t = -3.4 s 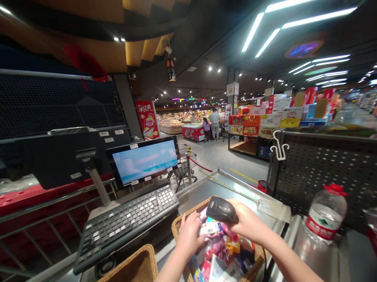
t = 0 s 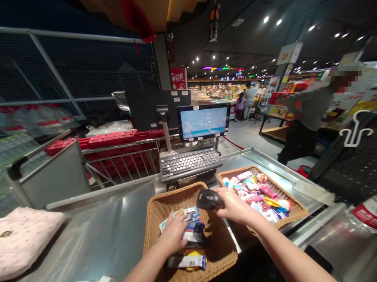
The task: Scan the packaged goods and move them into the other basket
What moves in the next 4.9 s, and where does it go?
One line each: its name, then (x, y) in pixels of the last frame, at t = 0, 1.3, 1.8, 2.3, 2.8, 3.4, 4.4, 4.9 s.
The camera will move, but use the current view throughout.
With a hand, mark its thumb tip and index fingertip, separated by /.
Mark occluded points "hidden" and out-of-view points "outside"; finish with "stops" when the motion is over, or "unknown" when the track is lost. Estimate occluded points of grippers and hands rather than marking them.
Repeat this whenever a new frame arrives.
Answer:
black handheld barcode scanner: (210, 200) (275, 166) (272, 165) (267, 163) (246, 159) (240, 163) (219, 179) (207, 192)
pink candy stick pack: hidden hidden (250, 180) (237, 162) (222, 157) (212, 161) (191, 193) (184, 218)
left hand: (186, 242)/(188, 232) (253, 190)/(257, 187) (242, 182)/(243, 180) (228, 166)/(228, 167) (213, 161)/(213, 162) (203, 165)/(203, 165) (180, 199)/(181, 198) (175, 223)/(175, 223)
right hand: (220, 210)/(211, 204) (283, 177)/(275, 169) (282, 175)/(273, 168) (273, 172)/(266, 164) (253, 168)/(247, 161) (246, 171)/(239, 162) (228, 188)/(222, 186) (217, 201)/(213, 200)

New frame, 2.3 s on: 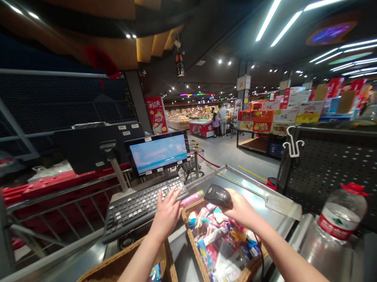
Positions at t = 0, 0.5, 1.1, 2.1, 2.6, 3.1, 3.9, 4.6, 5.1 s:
black handheld barcode scanner: (218, 197) (197, 196) (188, 204) (161, 234) (143, 260) (158, 247) (232, 194) (241, 190) (237, 190)
pink candy stick pack: (192, 198) (169, 198) (146, 212) outside outside outside stops
pink bottle-shaped candy: (237, 222) (237, 222) (237, 222) (237, 222) (237, 222) (237, 222) (237, 222) (228, 217) (221, 214)
left hand: (180, 206)/(183, 206) (161, 204)/(164, 204) (147, 213)/(150, 213) (114, 277)/(117, 273) outside outside (225, 228)/(224, 219) (235, 220)/(232, 209) (216, 215)/(216, 213)
right hand: (224, 207)/(218, 198) (203, 207)/(198, 198) (194, 214)/(187, 203) (172, 246)/(164, 244) (156, 272)/(149, 274) (169, 261)/(162, 259) (240, 207)/(232, 197) (246, 201)/(239, 192) (244, 201)/(235, 188)

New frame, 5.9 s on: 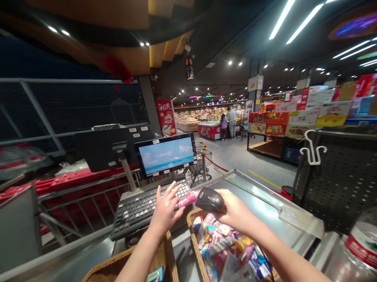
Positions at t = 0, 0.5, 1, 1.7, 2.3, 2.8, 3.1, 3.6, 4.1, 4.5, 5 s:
black handheld barcode scanner: (210, 201) (187, 211) (180, 220) (164, 239) (145, 262) (154, 258) (191, 228) (232, 204) (234, 199) (229, 199) (217, 203)
pink bottle-shaped candy: (187, 200) (169, 203) (162, 206) (147, 234) outside outside stops
pale pink and white round candy pack: hidden hidden hidden hidden hidden hidden hidden hidden (227, 223) (216, 210) (198, 197)
left hand: (182, 206)/(181, 205) (160, 211)/(160, 210) (152, 215)/(151, 215) (133, 247)/(134, 246) outside outside/(147, 276) (176, 255)/(178, 238) (230, 236)/(225, 221) (226, 231)/(224, 221) (210, 214)/(210, 207) (192, 203)/(192, 196)
right hand: (216, 213)/(207, 199) (194, 224)/(185, 210) (188, 232)/(180, 227) (176, 251)/(165, 249) (155, 277)/(145, 275) (165, 273)/(155, 269) (199, 244)/(189, 233) (241, 216)/(229, 200) (242, 210)/(231, 196) (236, 210)/(227, 195) (224, 215)/(214, 200)

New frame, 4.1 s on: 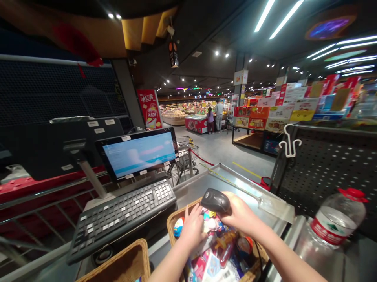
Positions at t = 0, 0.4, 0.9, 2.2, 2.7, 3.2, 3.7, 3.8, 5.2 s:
black handheld barcode scanner: (216, 202) (210, 203) (195, 210) (174, 230) (151, 245) (111, 281) outside outside (213, 203)
pale pink and white round candy pack: (209, 224) (197, 214) (177, 203) (155, 209) (128, 230) outside outside stops
left hand: (208, 234)/(207, 223) (190, 220)/(190, 212) (169, 211)/(169, 203) (142, 221)/(143, 212) (116, 246)/(116, 235) outside outside outside (198, 232)/(198, 221)
right hand: (223, 214)/(213, 199) (217, 215)/(207, 198) (203, 224)/(193, 207) (183, 246)/(172, 226) (162, 263)/(146, 247) outside outside outside (221, 216)/(210, 201)

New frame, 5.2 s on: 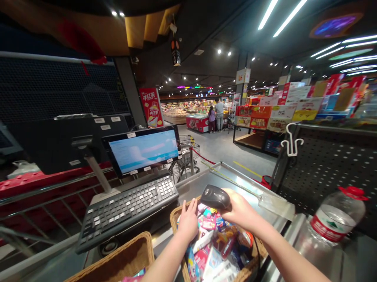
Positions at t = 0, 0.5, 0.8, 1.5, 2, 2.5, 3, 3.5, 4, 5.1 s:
black handheld barcode scanner: (216, 198) (215, 200) (214, 202) (195, 211) (181, 223) (166, 232) (132, 253) (101, 279) outside (211, 205)
green and pink candy pack: hidden hidden (186, 221) (162, 206) (142, 211) (117, 227) (71, 271) outside outside hidden
left hand: (200, 226)/(200, 216) (193, 228)/(198, 215) (184, 222)/(186, 220) (154, 213)/(156, 209) (135, 219)/(137, 214) (117, 234)/(116, 229) (73, 276)/(77, 268) outside outside unknown
right hand: (224, 210)/(213, 196) (224, 214)/(213, 197) (222, 215)/(212, 199) (203, 226)/(193, 205) (192, 237)/(180, 221) (176, 248)/(163, 230) (144, 268)/(127, 257) outside/(97, 279) outside (218, 220)/(211, 211)

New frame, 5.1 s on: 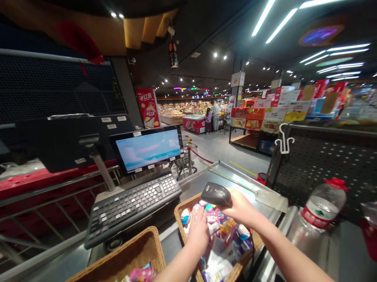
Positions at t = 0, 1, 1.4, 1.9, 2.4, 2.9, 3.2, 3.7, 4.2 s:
black handheld barcode scanner: (216, 195) (214, 189) (200, 191) (186, 201) (185, 205) (173, 213) (158, 227) (133, 254) (119, 280)
white candy pack with blue end: hidden (197, 206) (174, 191) (160, 193) (155, 197) (140, 211) (125, 232) outside hidden
right hand: (223, 207)/(217, 201) (220, 199)/(215, 194) (206, 202)/(199, 193) (194, 212)/(187, 205) (192, 217)/(184, 207) (183, 225)/(170, 213) (169, 237)/(160, 236) (146, 266)/(134, 267) outside

